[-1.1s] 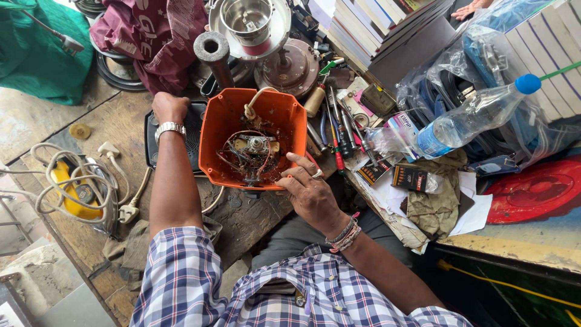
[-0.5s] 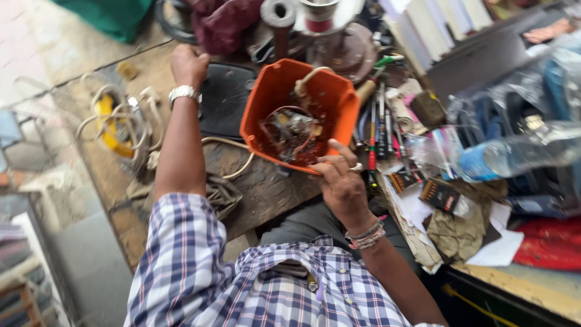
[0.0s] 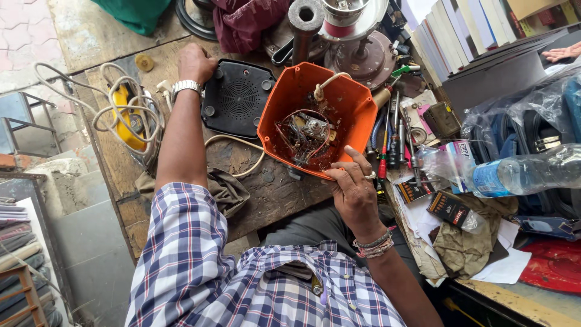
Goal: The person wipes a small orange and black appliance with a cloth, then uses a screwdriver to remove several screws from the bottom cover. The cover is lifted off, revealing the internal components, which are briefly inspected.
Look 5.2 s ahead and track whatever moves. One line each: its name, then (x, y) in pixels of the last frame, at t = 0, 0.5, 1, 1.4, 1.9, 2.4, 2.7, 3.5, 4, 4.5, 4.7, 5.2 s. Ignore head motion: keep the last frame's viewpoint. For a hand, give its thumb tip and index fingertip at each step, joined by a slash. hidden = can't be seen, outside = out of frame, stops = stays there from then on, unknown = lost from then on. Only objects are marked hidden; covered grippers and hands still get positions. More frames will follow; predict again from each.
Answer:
orange appliance body with motor and wiring: (315, 123) (315, 122) (313, 124) (321, 135) (321, 135) (321, 134) (321, 135) (319, 133) (309, 114) (307, 128) (308, 124) (311, 124)
left hand: (214, 56)/(211, 55) (200, 53)/(199, 52) (228, 99)/(230, 94) (269, 148)/(265, 125) (269, 146)/(263, 121) (270, 148)/(264, 123) (270, 149)/(262, 123) (267, 145)/(260, 120) (254, 103)/(257, 90) (268, 115)/(257, 89) (270, 106)/(260, 80) (318, 125)/(334, 103)
right hand: (325, 180)/(328, 172) (323, 180)/(327, 172) (325, 181)/(326, 175) (326, 196)/(329, 191) (324, 198)/(324, 191) (323, 197)/(323, 191) (324, 197)/(323, 191) (321, 196)/(321, 187) (327, 196)/(330, 184) (333, 204)/(332, 196) (340, 198)/(341, 192) (326, 186)/(327, 168)

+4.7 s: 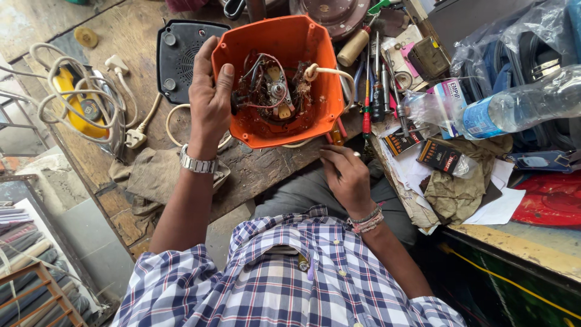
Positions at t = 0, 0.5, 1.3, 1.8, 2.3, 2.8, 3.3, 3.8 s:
left hand: (230, 66)/(214, 36) (288, 81)/(302, 53) (244, 101)/(246, 49) (223, 77)/(222, 58) (279, 122)/(271, 99) (252, 99)/(258, 81) (248, 100)/(265, 71) (250, 103)/(268, 76)
right hand: (324, 158)/(324, 152) (306, 148)/(304, 128) (306, 148)/(303, 129) (305, 148)/(303, 129) (306, 147)/(303, 130) (323, 133)/(324, 117) (321, 74)/(299, 61) (303, 79)/(302, 80)

